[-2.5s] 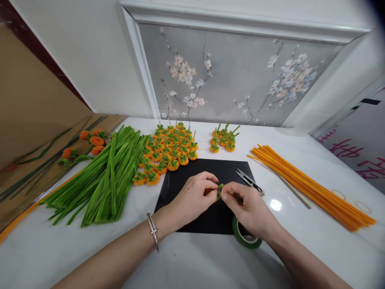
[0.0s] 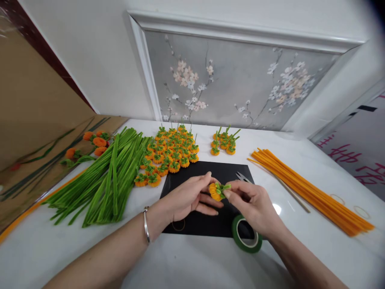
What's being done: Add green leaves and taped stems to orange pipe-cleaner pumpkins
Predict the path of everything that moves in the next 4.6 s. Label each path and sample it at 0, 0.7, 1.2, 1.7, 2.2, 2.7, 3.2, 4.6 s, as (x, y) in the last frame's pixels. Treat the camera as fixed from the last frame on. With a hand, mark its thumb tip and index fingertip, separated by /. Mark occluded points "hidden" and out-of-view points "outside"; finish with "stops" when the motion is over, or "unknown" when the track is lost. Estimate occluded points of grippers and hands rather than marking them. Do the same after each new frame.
orange pipe-cleaner pumpkin with green leaves: (216, 191) (220, 191) (217, 188) (220, 192) (216, 188) (214, 198) (210, 193) (212, 204)
left hand: (214, 173)/(222, 185) (226, 198)/(228, 186) (217, 195)/(222, 195) (220, 182)/(222, 171) (224, 198)/(222, 188) (221, 181)/(225, 187) (221, 200)/(222, 199) (216, 198)/(219, 206)

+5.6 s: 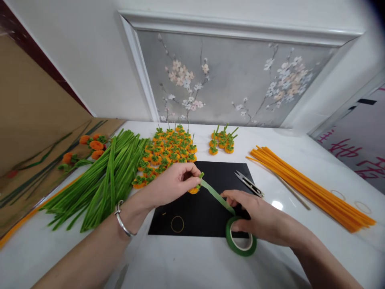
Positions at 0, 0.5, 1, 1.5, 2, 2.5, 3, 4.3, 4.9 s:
orange pipe-cleaner pumpkin with green leaves: (195, 185) (203, 188) (202, 193) (206, 194) (212, 207) (208, 195) (207, 202) (208, 203) (213, 199)
left hand: (203, 180)/(199, 185) (211, 187)/(209, 193) (212, 191)/(211, 200) (220, 197)/(217, 204) (219, 193)/(221, 200) (209, 196)/(219, 197) (213, 186)/(220, 197) (214, 199)/(219, 202) (212, 196)/(218, 207)
right hand: (238, 222)/(221, 199) (236, 202)/(227, 188) (219, 196)/(217, 204) (222, 190)/(224, 205) (223, 191)/(222, 202) (221, 191)/(221, 203) (224, 196)/(217, 204) (222, 198)/(222, 209) (218, 195)/(229, 210)

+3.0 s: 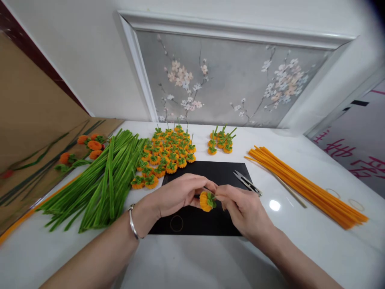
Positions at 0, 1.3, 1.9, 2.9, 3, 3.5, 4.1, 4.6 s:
orange pipe-cleaner pumpkin with green leaves: (207, 201) (207, 203) (212, 198) (212, 205) (208, 197) (213, 201) (212, 213) (215, 195)
left hand: (213, 185)/(219, 196) (214, 198)/(219, 201) (211, 195)/(217, 206) (215, 198)/(215, 206) (213, 194)/(214, 206) (219, 188)/(223, 193) (221, 206)/(221, 194) (210, 197)/(222, 192)
right hand: (223, 195)/(216, 203) (221, 197)/(222, 208) (217, 194)/(228, 209) (220, 193)/(223, 205) (219, 191)/(225, 205) (224, 191)/(227, 204) (222, 197)/(222, 205) (221, 194)/(223, 204)

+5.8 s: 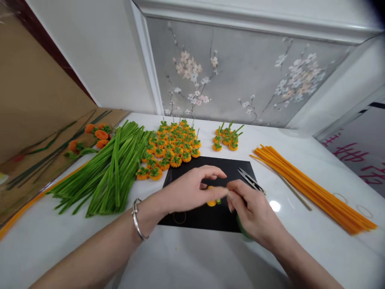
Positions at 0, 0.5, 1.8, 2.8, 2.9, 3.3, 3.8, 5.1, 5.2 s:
orange pipe-cleaner pumpkin with green leaves: (212, 198) (213, 208) (210, 188) (212, 199) (212, 195) (217, 189) (210, 191) (205, 186) (205, 186)
metal thread snips: (251, 181) (251, 181) (251, 181) (251, 181) (251, 181) (251, 181) (251, 181) (236, 194) (228, 196)
left hand: (226, 191)/(229, 180) (226, 204)/(228, 204) (217, 190)/(217, 197) (220, 193)/(224, 198) (218, 191)/(219, 197) (219, 184)/(221, 193) (220, 186)/(225, 193) (217, 178)/(220, 180) (216, 177)/(220, 181)
right hand: (230, 191)/(229, 201) (231, 195)/(224, 202) (224, 189)/(226, 200) (225, 187)/(222, 196) (225, 188)/(223, 196) (224, 181)/(227, 193) (230, 178)/(226, 182) (236, 184)/(228, 192) (230, 184)/(220, 194)

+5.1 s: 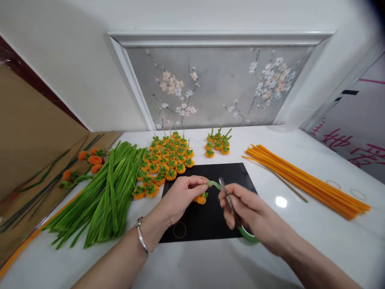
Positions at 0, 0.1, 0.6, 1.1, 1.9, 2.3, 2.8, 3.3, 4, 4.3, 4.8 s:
orange pipe-cleaner pumpkin with green leaves: (201, 197) (201, 197) (204, 198) (204, 200) (206, 208) (210, 216) (211, 204) (216, 194) (208, 203) (213, 213) (214, 215)
metal thread snips: (229, 201) (221, 204) (221, 210) (227, 202) (236, 187) (240, 179) stops
left hand: (212, 187)/(215, 188) (211, 186)/(215, 189) (209, 187)/(213, 193) (210, 188)/(215, 193) (219, 197)/(221, 203) (223, 207)/(228, 210) (218, 203)/(221, 213) (218, 201)/(222, 211) (221, 198)/(226, 203) (225, 202)/(229, 202) (223, 206)/(225, 188)
right hand: (228, 191)/(223, 199) (223, 192)/(215, 203) (218, 193)/(213, 208) (229, 182)/(219, 195) (234, 186)/(227, 180) (229, 196)/(223, 203) (225, 199)/(223, 205) (225, 199)/(223, 191) (232, 193)/(226, 192) (229, 199)/(218, 197) (230, 200)/(223, 207)

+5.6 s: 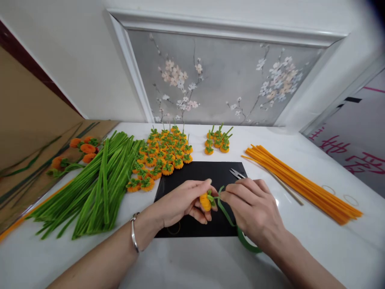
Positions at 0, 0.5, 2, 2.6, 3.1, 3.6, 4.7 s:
orange pipe-cleaner pumpkin with green leaves: (207, 201) (205, 196) (208, 194) (210, 193) (211, 193) (213, 193) (214, 189)
left hand: (213, 181)/(218, 195) (212, 197)/(217, 201) (215, 198)/(222, 194) (216, 202)/(220, 176) (212, 200)/(222, 175) (210, 200)/(223, 176) (216, 195)/(222, 181)
right hand: (230, 196)/(222, 200) (229, 192)/(231, 204) (226, 191)/(222, 199) (226, 191)/(217, 193) (230, 183)/(226, 191) (225, 191)/(224, 200) (221, 194)/(217, 191)

